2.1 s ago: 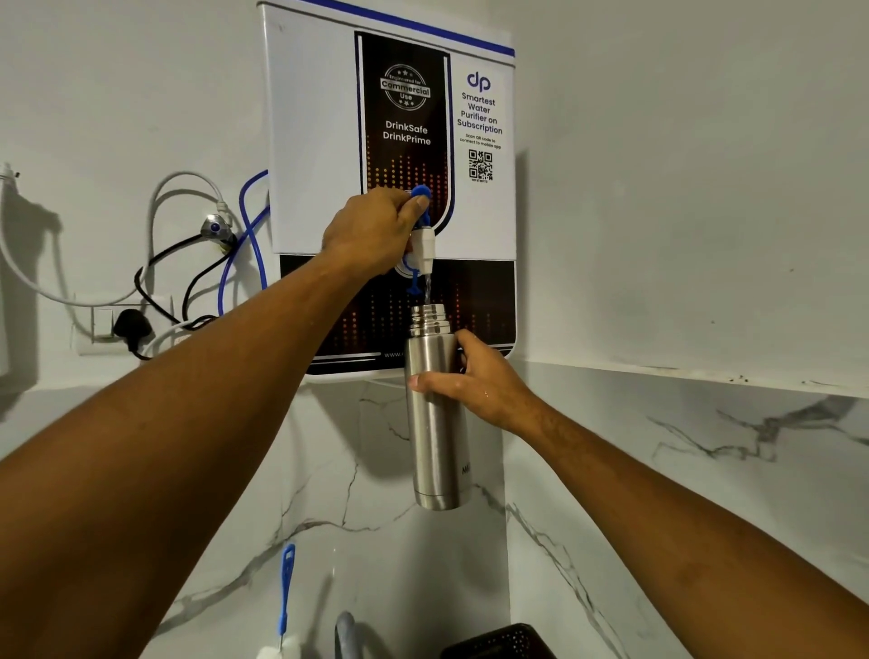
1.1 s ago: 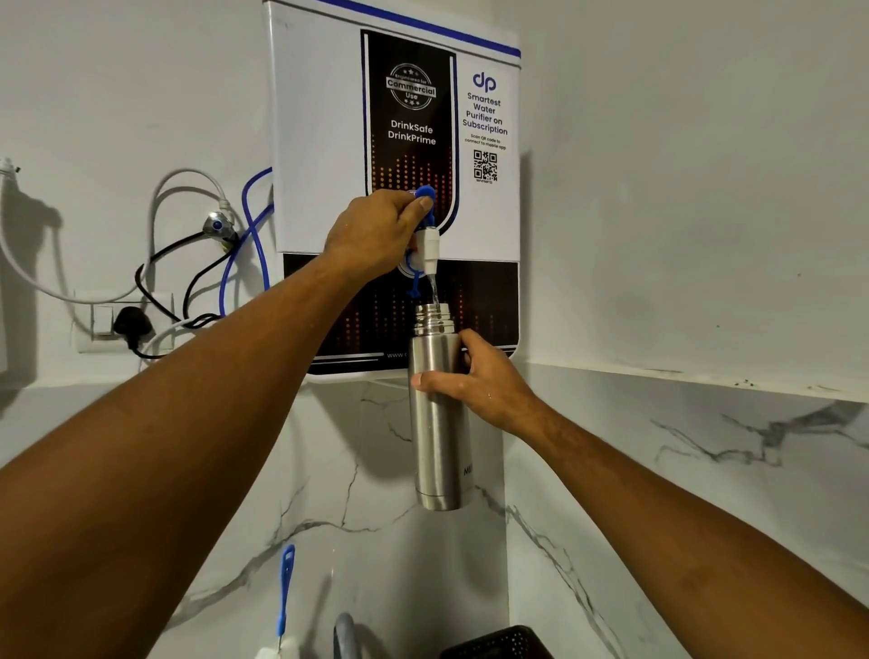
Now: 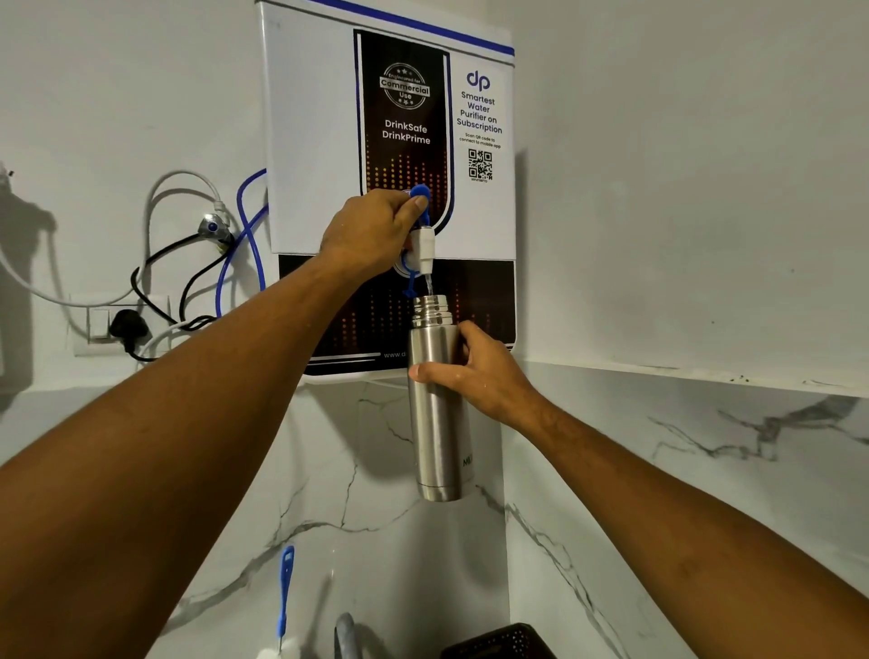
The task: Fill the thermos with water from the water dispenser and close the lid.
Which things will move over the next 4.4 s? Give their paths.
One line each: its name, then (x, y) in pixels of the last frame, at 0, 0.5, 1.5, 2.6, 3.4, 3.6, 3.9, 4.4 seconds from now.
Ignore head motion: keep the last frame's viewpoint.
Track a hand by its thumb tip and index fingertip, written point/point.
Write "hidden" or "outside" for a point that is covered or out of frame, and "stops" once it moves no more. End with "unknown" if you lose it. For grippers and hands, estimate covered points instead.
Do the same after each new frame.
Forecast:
stainless steel thermos: (439, 399) (438, 400) (438, 402) (439, 402) (439, 403) (439, 402) (441, 404) (429, 446)
left hand: (419, 192)/(419, 209) (419, 193)/(418, 212) (418, 194)/(415, 211) (418, 194)/(418, 209) (418, 194)/(416, 209) (418, 193)/(416, 212) (419, 193)/(416, 215) (405, 262)/(399, 257)
right hand: (412, 371)/(437, 338) (412, 370)/(437, 340) (412, 372)/(437, 341) (413, 373)/(438, 341) (414, 373)/(437, 342) (413, 371)/(438, 341) (413, 374)/(440, 341) (400, 413)/(424, 373)

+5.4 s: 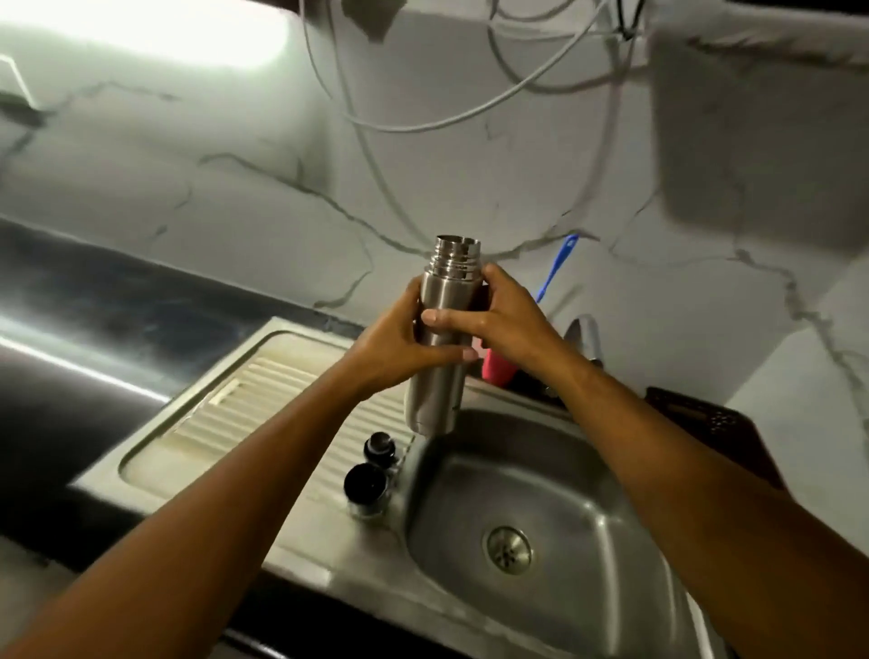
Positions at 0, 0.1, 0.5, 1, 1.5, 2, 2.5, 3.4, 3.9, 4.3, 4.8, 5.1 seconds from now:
stainless steel thermos: (443, 337) (413, 350) (308, 382) (307, 397) (447, 349) (528, 396) (524, 406) (524, 410) (528, 416) (527, 407) (526, 407) (539, 414)
black thermos stopper: (380, 448) (380, 448) (380, 448) (387, 431) (538, 293) (603, 325) (592, 345) (596, 341) (601, 344) (602, 334) (601, 334) (609, 330)
left hand: (471, 356)/(451, 282) (436, 367)/(419, 298) (329, 395)/(311, 341) (332, 409)/(313, 357) (471, 367)/(455, 304) (553, 409)/(546, 344) (550, 419)/(546, 352) (553, 420)/(548, 349) (557, 422)/(551, 354) (559, 417)/(550, 349) (556, 415)/(548, 345) (586, 416)/(567, 349)
right hand: (425, 315)/(450, 276) (396, 331)/(419, 295) (406, 413)/(387, 394) (388, 458)/(380, 427) (522, 323)/(527, 282) (595, 351)/(565, 310) (553, 328)/(589, 344) (570, 346)/(580, 335) (564, 345)/(585, 340) (573, 358)/(563, 328) (567, 350)/(567, 323) (560, 322)/(603, 340)

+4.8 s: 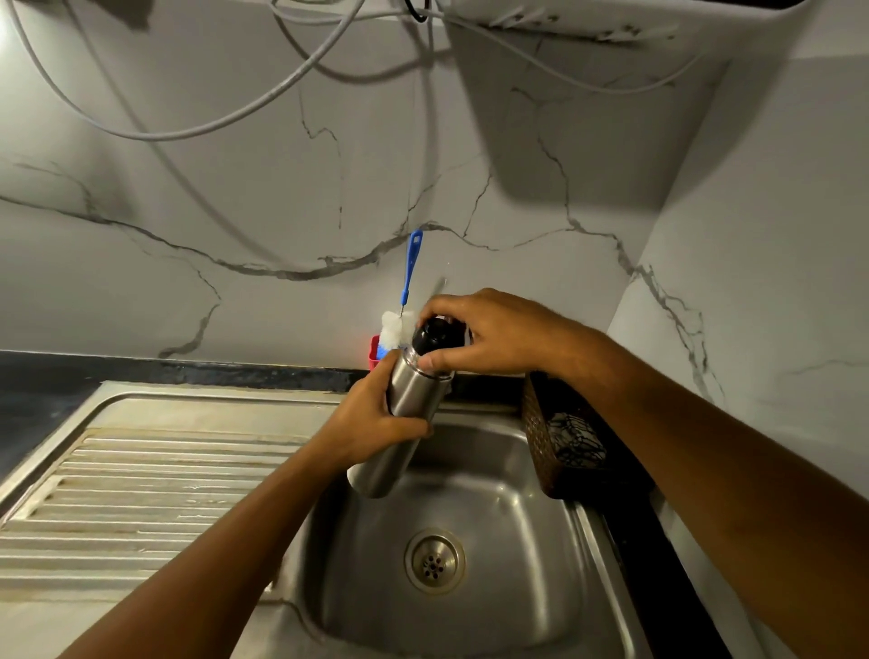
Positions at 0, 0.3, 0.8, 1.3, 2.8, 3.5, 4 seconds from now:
stainless steel thermos: (401, 423) (412, 427) (431, 430) (401, 415) (238, 482) (426, 447) (408, 450)
black thermos stopper: (439, 337) (445, 331) (448, 310) (411, 313) (253, 394) hidden hidden
steel cup lid with black interior: (237, 563) (237, 563) (237, 563) (237, 563) (328, 449) (464, 388) (440, 389)
left hand: (432, 423)/(413, 350) (458, 418)/(430, 351) (466, 418)/(449, 362) (451, 394)/(402, 349) (281, 473)/(246, 431) (466, 458)/(450, 389) (447, 459)/(426, 390)
right hand: (418, 358)/(418, 326) (405, 330)/(456, 337) (410, 324)/(405, 308) (380, 315)/(384, 313) (324, 481)/(310, 418) (465, 412)/(441, 368) (449, 410)/(423, 362)

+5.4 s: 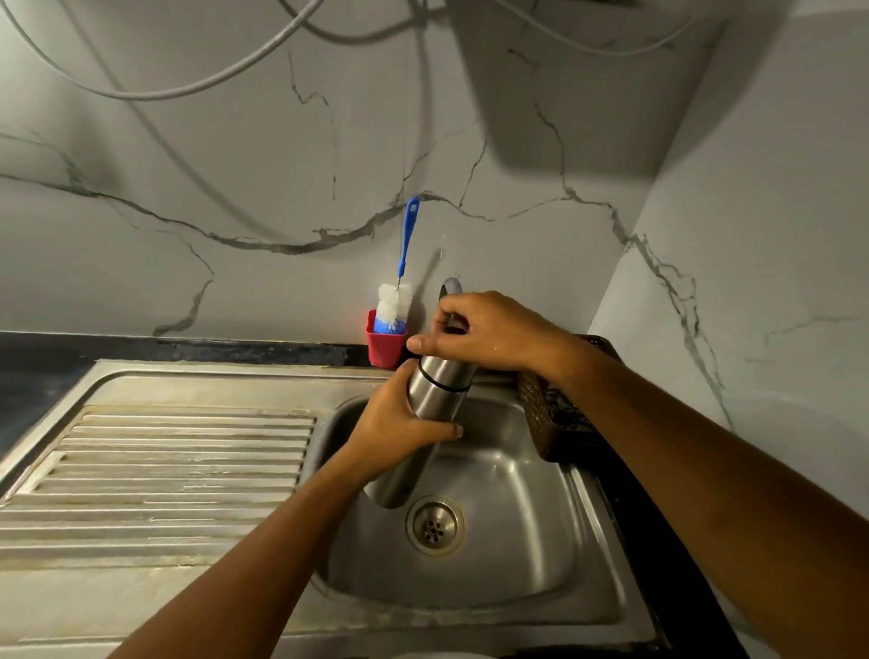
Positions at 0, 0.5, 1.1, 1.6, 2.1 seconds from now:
stainless steel thermos: (420, 429) (424, 417) (400, 416) (274, 405) (122, 421)
steel cup lid with black interior: (449, 360) (427, 325) (391, 343) (269, 347) (110, 368)
left hand: (461, 426)/(439, 366) (457, 405)/(437, 358) (437, 397)/(387, 355) (316, 395)/(266, 360) (154, 411)/(113, 378)
right hand: (410, 342)/(435, 339) (397, 307)/(402, 296) (369, 317)/(376, 320) (239, 382)/(258, 334) (70, 411)/(100, 356)

